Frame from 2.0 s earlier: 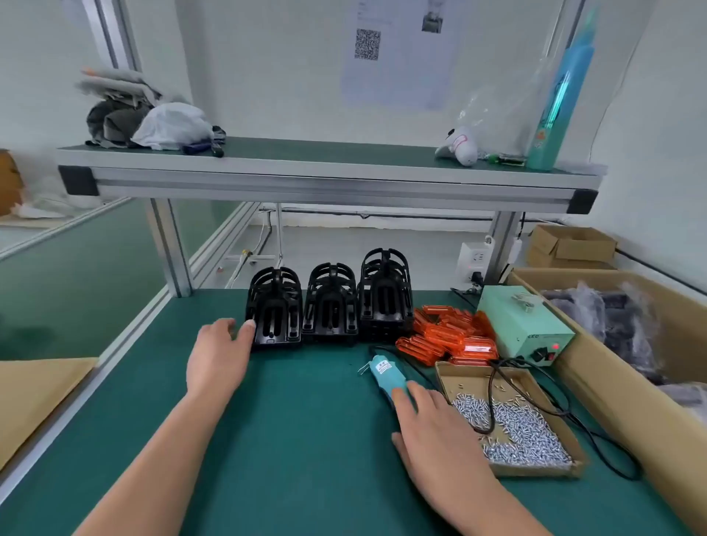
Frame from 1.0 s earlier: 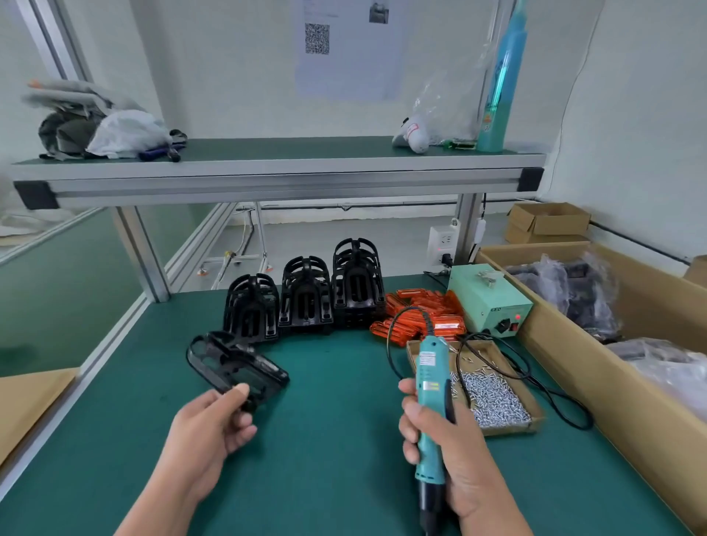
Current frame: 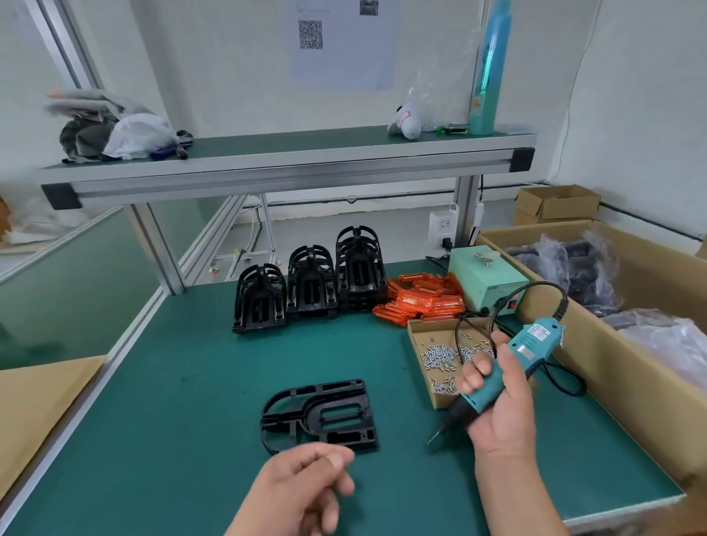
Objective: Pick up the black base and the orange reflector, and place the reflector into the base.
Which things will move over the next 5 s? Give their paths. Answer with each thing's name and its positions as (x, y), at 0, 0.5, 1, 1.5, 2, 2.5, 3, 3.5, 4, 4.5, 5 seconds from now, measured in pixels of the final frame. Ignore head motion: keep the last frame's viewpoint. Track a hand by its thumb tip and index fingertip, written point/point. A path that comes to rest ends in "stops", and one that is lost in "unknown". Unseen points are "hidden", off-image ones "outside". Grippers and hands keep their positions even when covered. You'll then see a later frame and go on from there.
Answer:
teal electric screwdriver: (503, 374) (503, 370) (501, 369) (489, 367) (469, 362) (442, 330) (448, 342) (465, 342) (533, 341) (540, 351) (542, 355)
black plastic base: (320, 418) (320, 418) (320, 418) (320, 418) (320, 418) (320, 418) (322, 412) (337, 405) stops
orange reflector: hidden hidden hidden (347, 367) (329, 405) (334, 397) (338, 405) (341, 410) (351, 418) stops
left hand: (343, 462)/(350, 460) (375, 318)/(383, 302) (400, 307)/(416, 294) (348, 377)/(355, 345) (328, 420)/(333, 383) (334, 410)/(334, 377) (333, 407)/(340, 396) (346, 426)/(341, 410) (357, 443)/(353, 418) (359, 447)/(362, 406) (367, 441)/(370, 413)
right hand: (496, 345)/(492, 335) (492, 346)/(488, 334) (493, 346)/(485, 332) (482, 344)/(476, 336) (456, 346)/(447, 324) (423, 324)/(421, 303) (427, 335)/(424, 312) (448, 335)/(443, 313) (523, 322)/(518, 308) (529, 336)/(522, 319) (531, 336)/(526, 320)

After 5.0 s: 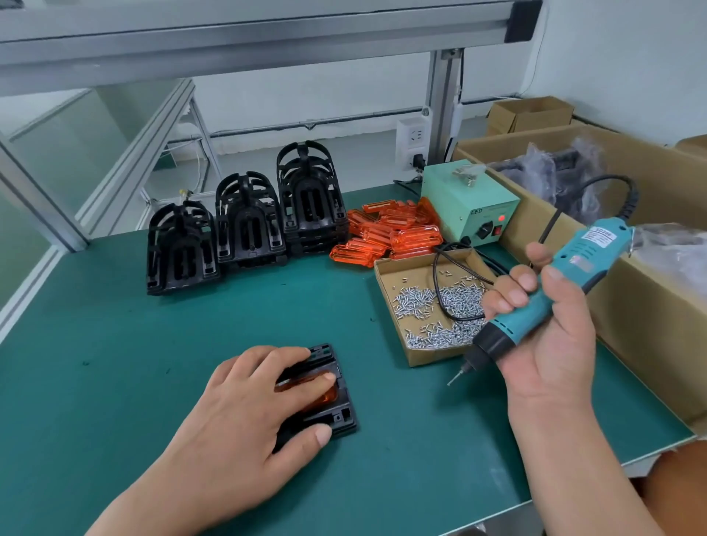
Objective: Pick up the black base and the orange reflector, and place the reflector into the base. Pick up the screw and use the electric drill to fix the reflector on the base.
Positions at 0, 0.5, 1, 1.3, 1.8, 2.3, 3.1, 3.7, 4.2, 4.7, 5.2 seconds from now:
teal electric screwdriver: (547, 295) (544, 291) (532, 287) (533, 287) (535, 288) (504, 281) (402, 264) (436, 259) (426, 260) (420, 263) (412, 269)
small silver screw: hidden hidden hidden hidden hidden hidden hidden (327, 340) (337, 344) (336, 343) (342, 351)
left hand: (324, 427)/(329, 384) (428, 320)/(425, 323) (433, 333)/(431, 326) (431, 329)/(432, 330) (432, 316)/(428, 327) (323, 294)/(323, 293) (286, 315)/(280, 317) (308, 343)/(318, 336) (319, 350)/(327, 340) (324, 350)/(326, 337) (329, 354)/(325, 344)
right hand: (533, 272)/(527, 251) (544, 270)/(524, 249) (550, 267)/(516, 248) (550, 269)/(516, 250) (549, 271)/(519, 251) (522, 249)/(488, 246) (386, 224)/(387, 227) (434, 219)/(430, 229) (420, 225)/(418, 233) (415, 224)/(409, 237) (411, 228)/(397, 245)

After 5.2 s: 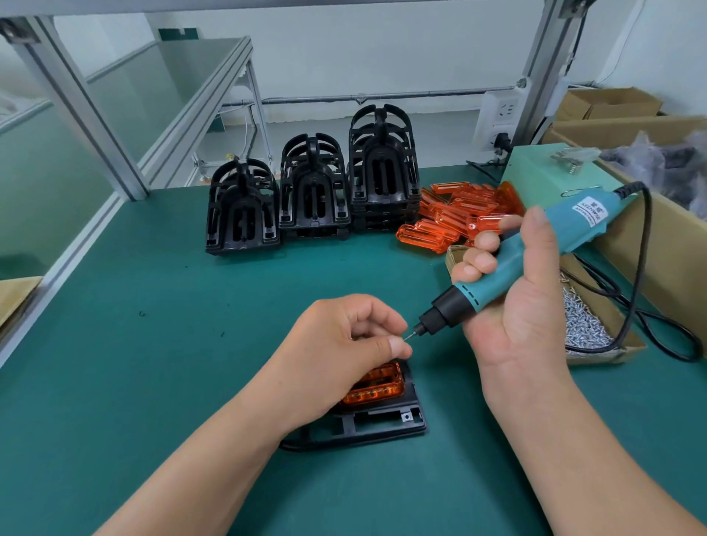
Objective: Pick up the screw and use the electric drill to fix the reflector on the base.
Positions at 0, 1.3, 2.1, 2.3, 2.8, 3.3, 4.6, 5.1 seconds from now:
teal electric screwdriver: (517, 260) (452, 231) (434, 238) (459, 221) (503, 240) stops
small silver screw: (404, 340) (394, 377) stops
left hand: (406, 345)/(402, 332) (378, 357)/(357, 333) (378, 356)/(364, 328) (379, 356)/(359, 334) (328, 308)/(348, 276) (373, 310)/(359, 324) (372, 338)/(386, 329) (371, 340)/(382, 328)
right hand: (525, 210)/(502, 229) (390, 246)/(394, 253) (374, 259)/(371, 257) (397, 235)/(387, 232) (501, 198)/(481, 210) (495, 200)/(478, 210) (508, 196)/(488, 210) (498, 198)/(482, 211)

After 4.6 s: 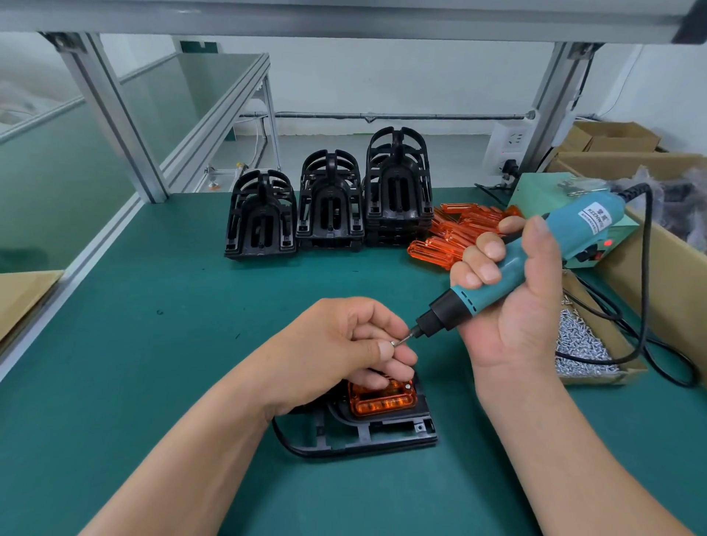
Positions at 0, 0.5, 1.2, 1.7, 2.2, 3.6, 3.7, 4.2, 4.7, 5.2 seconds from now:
teal electric screwdriver: (517, 263) (514, 262) (484, 270) (453, 270) (395, 266) (460, 238) (482, 238) (494, 258) stops
black plastic base: (353, 407) (353, 407) (353, 407) (353, 407) (353, 407) (353, 407) (351, 401) (213, 335) (169, 319) (133, 306)
orange reflector: (382, 395) (382, 395) (382, 395) (382, 395) (382, 395) (382, 395) (381, 393) (232, 333) (208, 324) (183, 315)
small silver screw: (395, 344) (395, 343) (371, 376) (359, 390) hidden (355, 395) (353, 395) hidden hidden hidden
left hand: (386, 347)/(399, 339) (384, 348)/(395, 338) (349, 332)/(354, 322) (351, 367)/(357, 353) (344, 366)/(340, 361) (353, 363)/(359, 359) (352, 363)/(358, 356) (185, 304)/(232, 287) (251, 310)/(226, 281) (221, 266)/(195, 252)
right hand: (521, 220)/(503, 231) (512, 221)/(496, 233) (468, 235)/(453, 250) (411, 258)/(408, 265) (331, 279)/(340, 290) (419, 243)/(386, 230) (462, 226)/(426, 221) (503, 219)/(472, 227) stops

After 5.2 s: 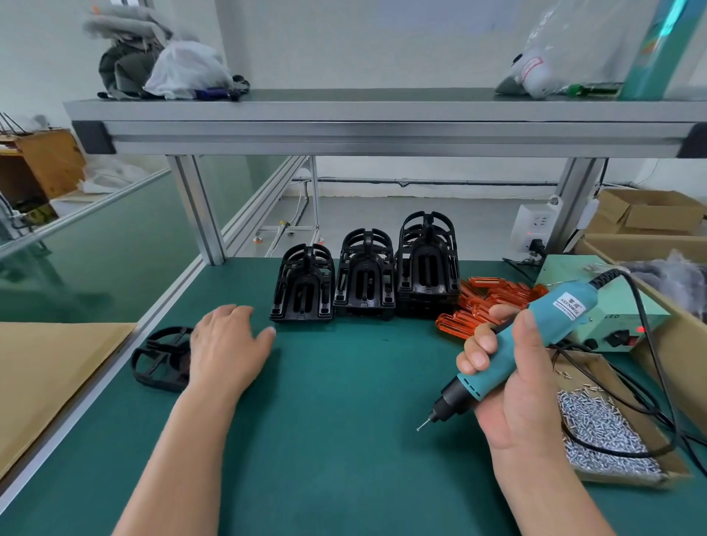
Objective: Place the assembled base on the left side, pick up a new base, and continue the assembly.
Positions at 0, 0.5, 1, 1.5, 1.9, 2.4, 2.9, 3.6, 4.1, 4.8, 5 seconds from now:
teal electric screwdriver: (515, 347) (517, 347) (527, 345) (537, 342) (554, 340) (557, 344) (583, 343) (581, 344) (580, 345) (566, 342) (563, 342)
black plastic base: (304, 283) (306, 283) (311, 305) (378, 396) (386, 414) (385, 415) (387, 459) (393, 467) stops
orange reflector: (230, 372) (210, 362) stops
orange reflector: hidden hidden hidden hidden hidden hidden hidden (465, 335) (464, 342) (407, 401) (407, 421)
left hand: (267, 330)/(246, 314) (276, 299)/(266, 313) (291, 336)/(267, 302) (354, 410)/(358, 361) (371, 441)/(376, 410) (382, 378)/(402, 349) (415, 411)/(394, 376) (429, 328)/(435, 334) (449, 338)/(453, 327) (399, 415)/(409, 389) (397, 434)/(412, 401)
right hand: (519, 311)/(491, 312) (523, 310)/(495, 312) (535, 308)/(506, 310) (545, 304)/(519, 308) (564, 304)/(537, 309) (573, 304)/(542, 308) (604, 307)/(576, 309) (603, 309)/(575, 307) (602, 308)/(573, 308) (582, 306)/(554, 310) (578, 306)/(551, 310)

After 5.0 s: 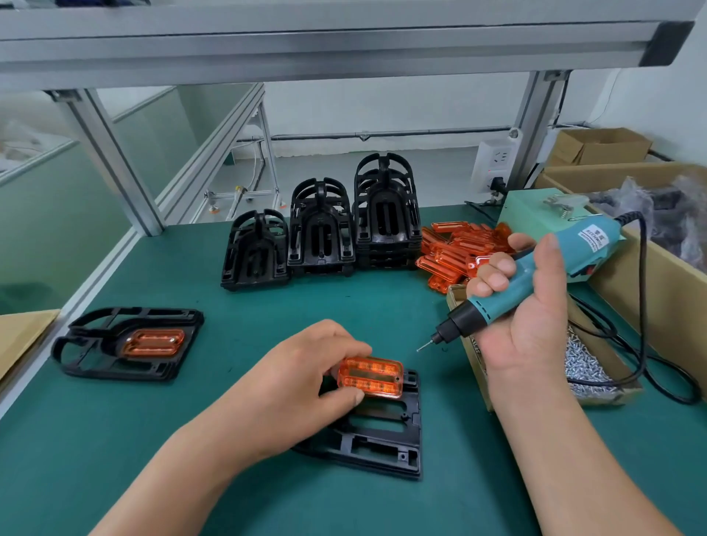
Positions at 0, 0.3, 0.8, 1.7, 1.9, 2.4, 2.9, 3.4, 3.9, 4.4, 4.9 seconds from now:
black plastic base: (360, 424) (360, 424) (360, 424) (360, 424) (360, 424) (360, 441) (357, 445) (350, 436) (356, 448) (349, 452) (349, 453)
orange reflector: (370, 377) (371, 391) (375, 410) (380, 419) (380, 419) (386, 427) (384, 429) (374, 419) (382, 436) (377, 439) (378, 440)
left hand: (360, 391)/(374, 356) (363, 405)/(372, 371) (371, 427)/(379, 384) (375, 408)/(402, 393) (385, 412)/(403, 392) (397, 399)/(391, 365) (401, 404)/(373, 377) (395, 386)/(379, 385) (428, 431)/(378, 395) (367, 417)/(381, 401) (377, 417)/(398, 383)

